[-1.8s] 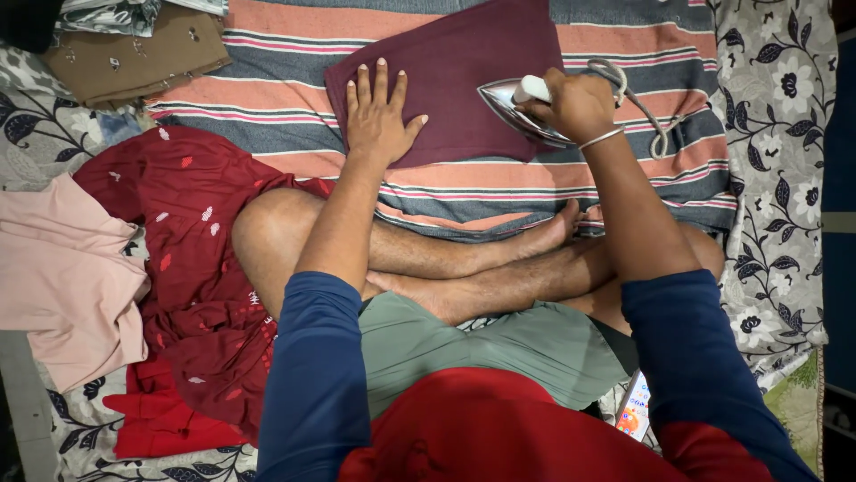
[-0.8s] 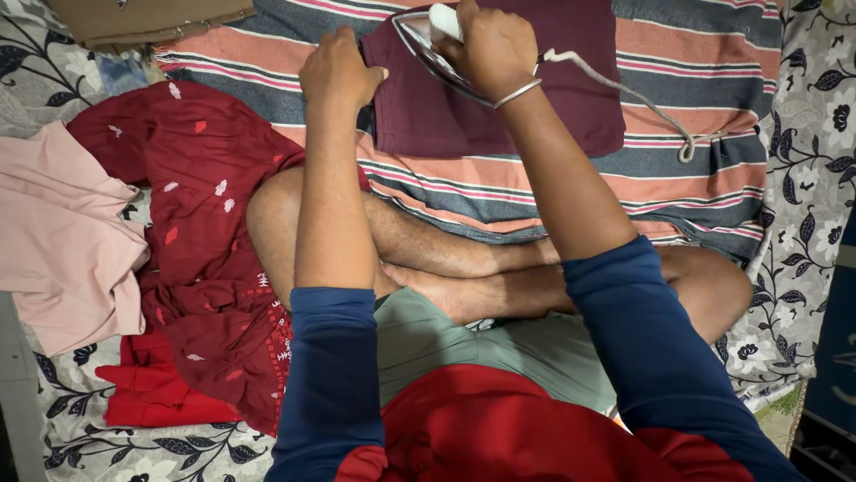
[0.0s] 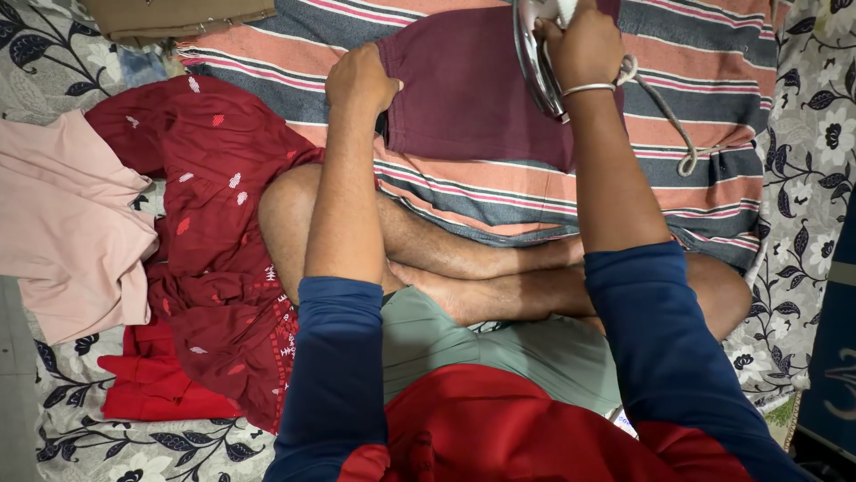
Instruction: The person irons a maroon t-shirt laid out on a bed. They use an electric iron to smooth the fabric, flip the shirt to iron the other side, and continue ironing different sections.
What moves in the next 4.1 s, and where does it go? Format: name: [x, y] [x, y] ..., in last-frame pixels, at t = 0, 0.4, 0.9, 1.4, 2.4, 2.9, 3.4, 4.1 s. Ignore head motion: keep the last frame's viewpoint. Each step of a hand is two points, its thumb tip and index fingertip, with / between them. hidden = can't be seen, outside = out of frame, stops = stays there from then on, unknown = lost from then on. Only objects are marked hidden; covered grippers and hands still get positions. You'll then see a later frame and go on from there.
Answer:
chrome electric iron with white handle: [548, 54] [535, 83] [461, 99] [444, 80] [482, 116] [476, 91] [492, 74] [571, 71]
left hand: [399, 84]/[372, 60] [394, 67]/[374, 59] [388, 60]/[370, 56] [392, 69]/[368, 58] [383, 63]/[368, 59] [392, 54]/[368, 36] [462, 95]/[434, 41] [467, 99]/[431, 43]
right hand: [537, 25]/[576, 15] [518, 74]/[553, 53] [445, 90]/[475, 75] [425, 70]/[459, 62] [466, 106]/[499, 95] [463, 76]/[497, 68] [481, 57]/[516, 51] [560, 52]/[599, 50]

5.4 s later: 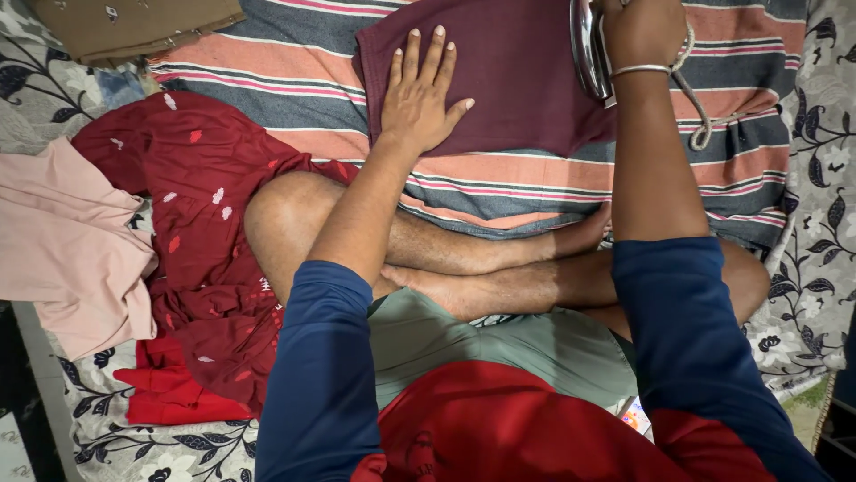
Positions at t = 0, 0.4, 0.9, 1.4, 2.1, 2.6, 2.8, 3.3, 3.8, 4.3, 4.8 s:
chrome electric iron with white handle: [599, 40] [613, 64] [606, 106] [641, 83] [695, 105] [720, 79] [732, 62] [717, 68] [736, 74] stops
folded maroon t-shirt: [487, 75] [487, 75] [487, 75] [487, 75] [487, 75] [487, 75] [487, 75] [487, 75] [493, 76] [495, 76] [504, 68]
left hand: [471, 101]/[450, 41] [472, 102]/[453, 43] [472, 103]/[454, 45] [471, 103]/[453, 45] [455, 87]/[429, 33] [402, 48]/[355, 8] [401, 49]/[358, 10] [396, 51]/[354, 16] [381, 51]/[339, 31] [400, 89]/[357, 69] [411, 116]/[394, 111]
right hand: outside/[628, 0] [607, 36]/[644, 30] [588, 91]/[631, 76] [634, 57]/[677, 53] [686, 82]/[722, 71] [761, 42]/[790, 30] [787, 37]/[796, 31] [742, 71]/[774, 60] [768, 70]/outside [613, 94]/[654, 71] [604, 114]/[613, 116]

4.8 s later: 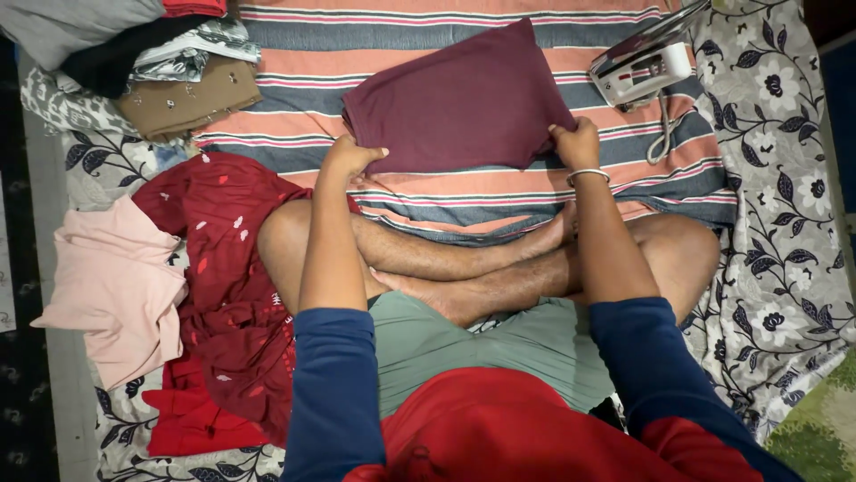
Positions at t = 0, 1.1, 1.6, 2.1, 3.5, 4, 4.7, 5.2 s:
folded maroon t-shirt: [457, 104] [470, 120] [461, 116] [466, 117] [459, 109] stops
left hand: [386, 151]/[374, 152] [331, 97]/[340, 105] [380, 133]/[357, 127] [380, 133]/[358, 128] [439, 135]/[429, 104] [431, 127]/[405, 95] [436, 129]/[410, 95] [436, 135]/[411, 103]
right hand: [551, 124]/[562, 125] [608, 46]/[603, 53] [525, 136]/[556, 132] [552, 126]/[572, 129] [461, 136]/[469, 106] [527, 107]/[562, 86] [487, 81]/[515, 48] [518, 123]/[555, 98]

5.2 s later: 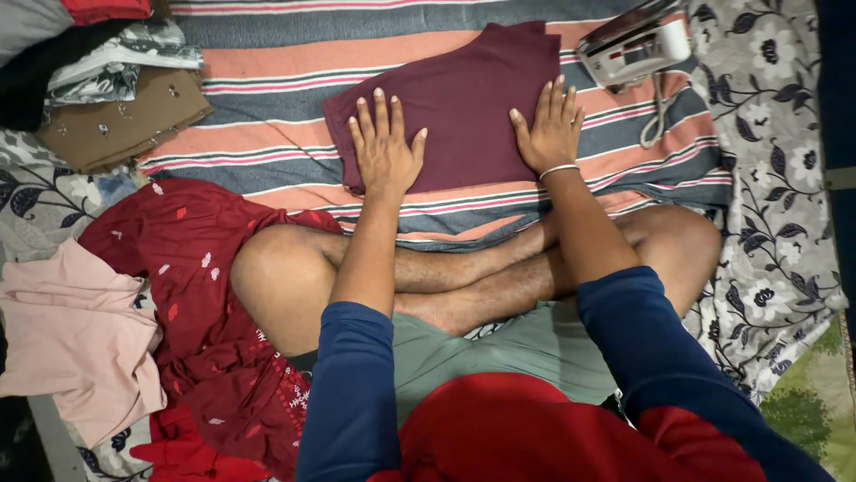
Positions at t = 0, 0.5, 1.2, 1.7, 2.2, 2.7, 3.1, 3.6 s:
chrome electric iron with white handle: [631, 47] [631, 47] [625, 60] [501, 123] [495, 131] [505, 123] [500, 141] [543, 106]
left hand: [424, 132]/[393, 97] [427, 154]/[397, 112] [357, 133]/[320, 114] [354, 132]/[315, 100] [407, 139]/[378, 101] stops
right hand: [512, 112]/[550, 82] [612, 121]/[629, 126] [643, 39]/[654, 31] [509, 138]/[506, 109] [483, 135]/[496, 107] [493, 124]/[523, 105] [490, 154]/[508, 126] [535, 102]/[561, 88]

